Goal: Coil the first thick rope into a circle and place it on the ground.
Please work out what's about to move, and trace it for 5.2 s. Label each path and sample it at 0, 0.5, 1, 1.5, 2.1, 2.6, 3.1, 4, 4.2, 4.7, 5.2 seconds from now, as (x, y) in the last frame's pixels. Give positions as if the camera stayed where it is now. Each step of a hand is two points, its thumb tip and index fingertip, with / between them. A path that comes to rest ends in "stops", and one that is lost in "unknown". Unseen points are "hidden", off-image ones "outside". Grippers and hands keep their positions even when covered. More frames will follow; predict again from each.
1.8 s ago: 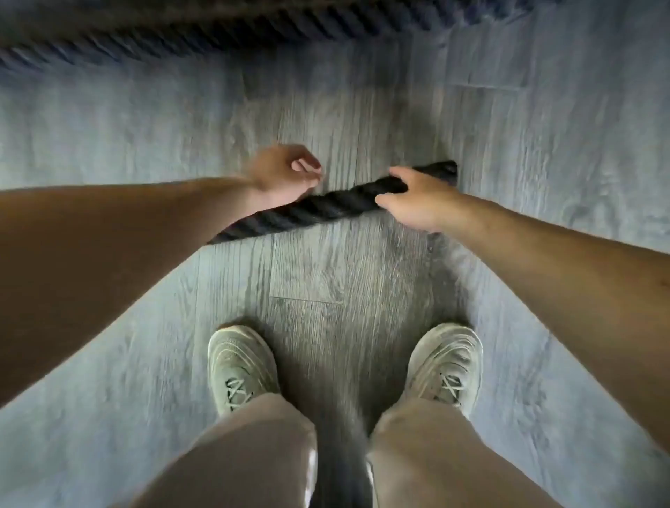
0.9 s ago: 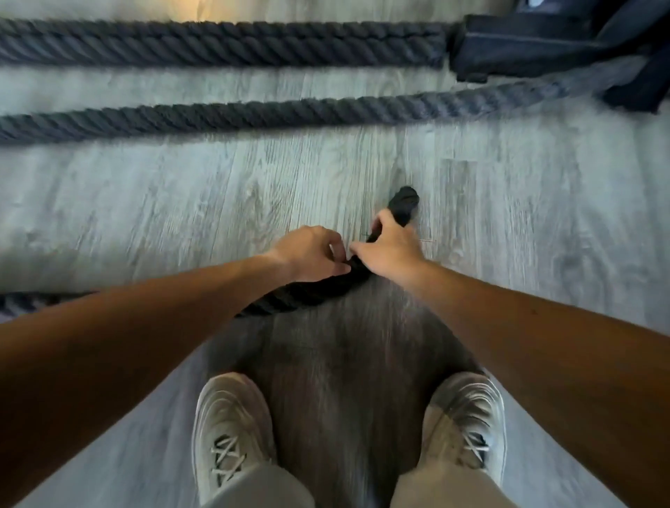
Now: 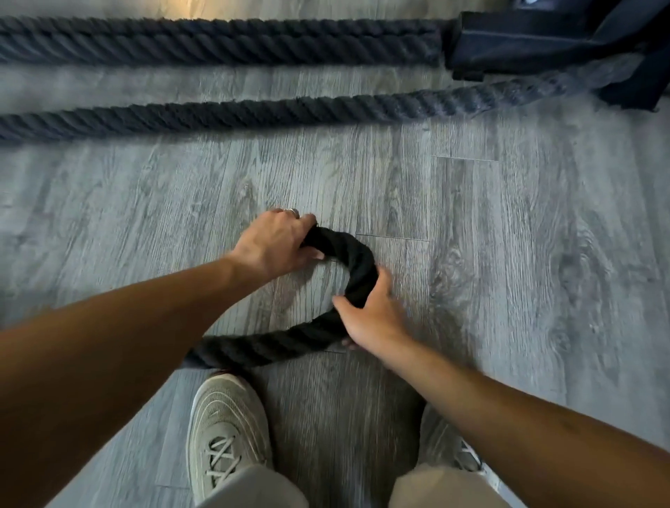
thick black twisted rope: (359, 283) (369, 289) (358, 288) (360, 284) (336, 276) (330, 294) (330, 294) (328, 293) (332, 291) (329, 299) (334, 296)
left hand: (324, 247)/(310, 221) (359, 270)/(321, 242) (344, 234)/(328, 249) (347, 238)/(334, 228) (306, 233)/(280, 237) (297, 264)/(267, 285) (306, 237)/(302, 212) (306, 269)/(264, 264) (312, 235)/(294, 188) (309, 240)/(299, 203) (338, 252)/(354, 225)
right hand: (337, 292)/(370, 267) (369, 264)/(394, 228) (342, 305)/(366, 281) (342, 301)/(365, 280) (360, 280)/(357, 223) (332, 264)/(397, 246) (330, 256)/(378, 211) (335, 260)/(363, 204) (337, 257)/(362, 199) (335, 283)/(395, 240) (354, 283)/(406, 258)

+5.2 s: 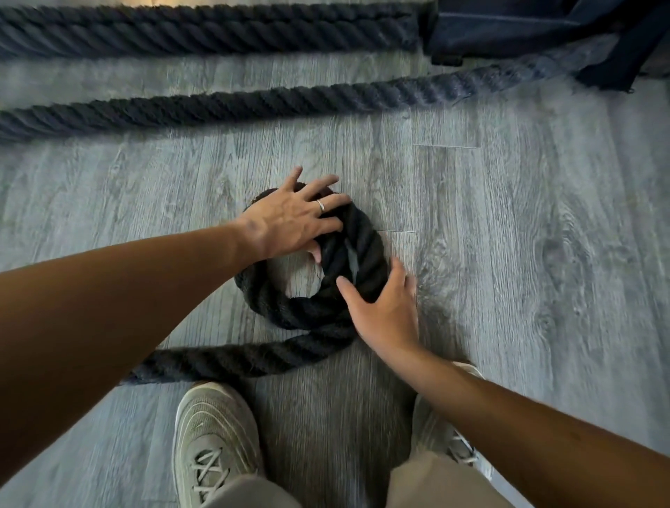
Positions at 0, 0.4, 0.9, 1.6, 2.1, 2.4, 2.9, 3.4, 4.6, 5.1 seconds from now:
thick black twisted rope: (319, 293) (312, 280) (320, 296) (311, 298) (314, 308) (308, 303) (323, 300) (327, 295) stops
left hand: (322, 248)/(337, 219) (299, 239)/(278, 213) (310, 257)/(263, 202) (304, 236)/(276, 182) (287, 258)/(220, 234) (299, 248)/(288, 196) (293, 272)/(244, 238) (308, 230)/(275, 184) (299, 233)/(244, 196) (282, 248)/(233, 207)
right hand: (339, 279)/(391, 251) (354, 228)/(378, 196) (335, 278)/(388, 218) (315, 286)/(377, 230) (336, 270)/(319, 198) (333, 288)/(371, 216) (356, 267)/(353, 193) (372, 277)/(424, 234) (341, 262)/(406, 217) (332, 256)/(352, 184)

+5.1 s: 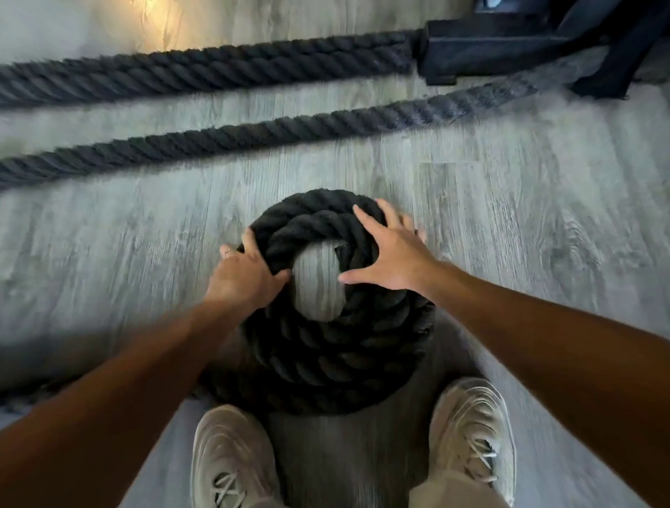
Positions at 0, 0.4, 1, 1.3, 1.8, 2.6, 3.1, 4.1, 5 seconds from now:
thick black twisted rope: (340, 314) (336, 314) (334, 305) (340, 310) (342, 308) (337, 308) (333, 303) (332, 297) (348, 290)
left hand: (290, 270)/(242, 233) (287, 276)/(229, 251) (286, 268)/(238, 225) (298, 293)/(231, 274) (306, 248)/(288, 200) (314, 244)/(288, 201) (290, 283)/(244, 249) (278, 272)/(237, 255) (269, 251)/(229, 239)
right hand: (339, 276)/(355, 205) (334, 309)/(395, 246) (351, 274)/(351, 198) (360, 270)/(423, 217) (359, 293)/(432, 243) (356, 272)/(395, 216) (360, 262)/(380, 194) (364, 247)/(388, 195) (382, 248)/(407, 211)

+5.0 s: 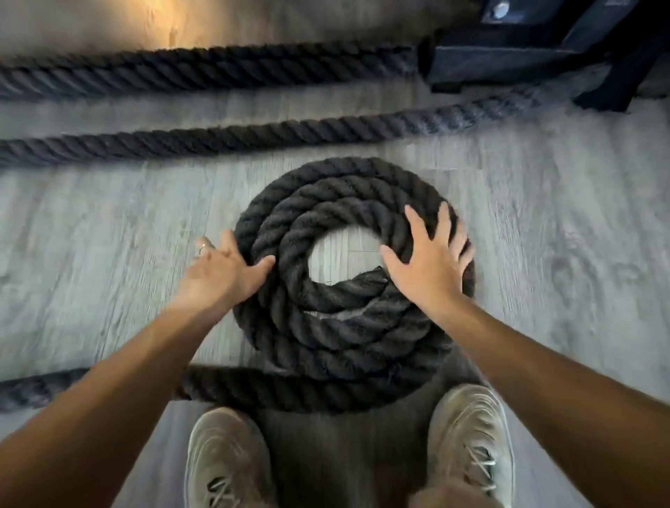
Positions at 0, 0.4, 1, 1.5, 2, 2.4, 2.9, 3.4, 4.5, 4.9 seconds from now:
thick black twisted rope: (351, 293) (351, 289) (352, 290) (349, 290) (345, 289) (345, 290) (341, 288) (343, 287) (339, 285) (333, 279)
left hand: (272, 252)/(231, 239) (286, 229)/(261, 195) (263, 253)/(225, 244) (269, 239)/(236, 209) (261, 240)/(222, 223) (265, 222)/(241, 195) (257, 274)/(212, 270) (262, 229)/(242, 208) (250, 241)/(218, 220) (246, 267)/(199, 257)
right hand: (385, 252)/(411, 216) (384, 287)/(420, 255) (390, 265)/(419, 230) (391, 285)/(404, 244) (397, 274)/(415, 241) (386, 300)/(397, 266) (404, 236)/(401, 206) (385, 307)/(399, 275) (393, 281)/(398, 249) (392, 245)/(393, 216)

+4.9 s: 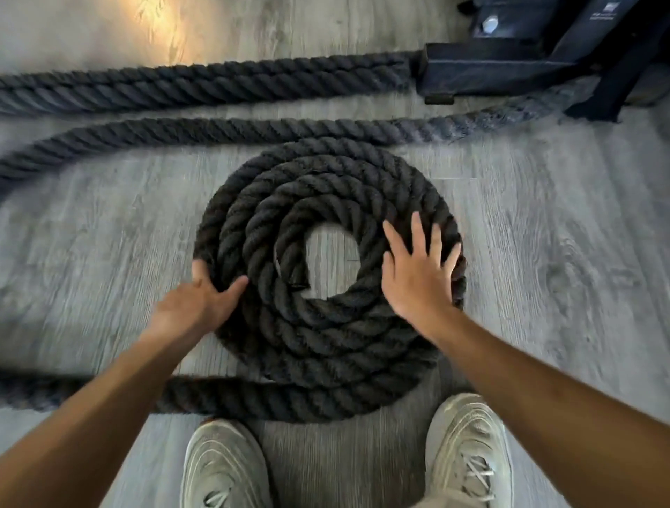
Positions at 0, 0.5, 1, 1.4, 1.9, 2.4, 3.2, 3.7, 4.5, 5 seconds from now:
thick black twisted rope: (330, 288) (331, 287) (333, 284) (333, 282) (319, 279) (320, 277) (315, 273) (317, 275) (346, 258) (385, 241)
left hand: (244, 277)/(197, 268) (243, 253)/(215, 231) (248, 264)/(207, 258) (243, 251)/(214, 232) (237, 272)/(194, 267) (234, 254)/(200, 240) (239, 238)/(210, 218) (266, 321)/(225, 325) (292, 270)/(262, 235) (305, 296)/(306, 237)
right hand: (388, 253)/(389, 225) (383, 294)/(393, 260) (397, 276)/(404, 247) (391, 303)/(403, 269) (399, 259)/(416, 228) (386, 300)/(388, 270) (368, 315)/(383, 282) (417, 240)/(405, 223) (442, 255)/(445, 230) (438, 280)/(470, 251)

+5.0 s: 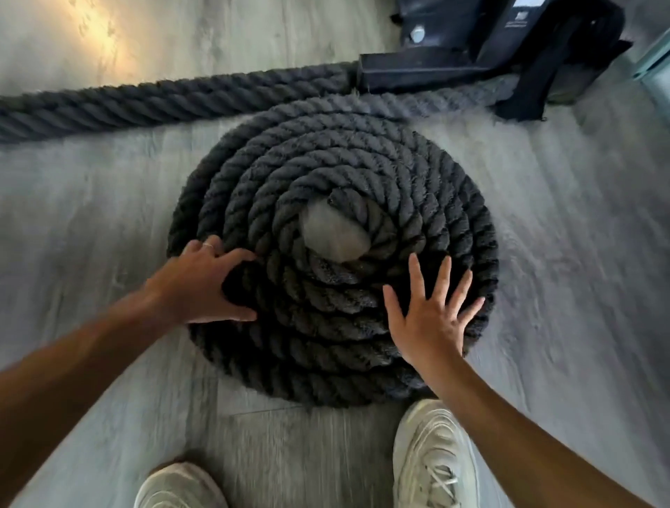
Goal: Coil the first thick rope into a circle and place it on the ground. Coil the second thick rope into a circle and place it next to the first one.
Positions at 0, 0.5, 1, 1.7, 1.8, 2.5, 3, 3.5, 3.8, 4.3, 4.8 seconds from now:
thick black twisted rope: (333, 255) (362, 241) (411, 241) (447, 237) (460, 243) (494, 223) (528, 222) (573, 214) (610, 217) (630, 229) (630, 229)
left hand: (254, 320)/(253, 257) (278, 329)/(277, 260) (341, 321)/(337, 270) (451, 321)/(446, 250) (472, 329)/(460, 256) (505, 292)/(499, 232) (432, 214)/(423, 170) (520, 261)/(486, 214) (490, 276)/(506, 238) (461, 233)/(480, 207) unknown
right hand: (389, 288)/(418, 256) (423, 270)/(440, 236) (450, 282)/(478, 260) (539, 252)/(551, 231) (531, 265)/(553, 247) (581, 248)/(595, 225) (528, 280)/(554, 263) (620, 274)/(648, 260) (530, 280)/(566, 262) (552, 256)/(577, 233) unknown

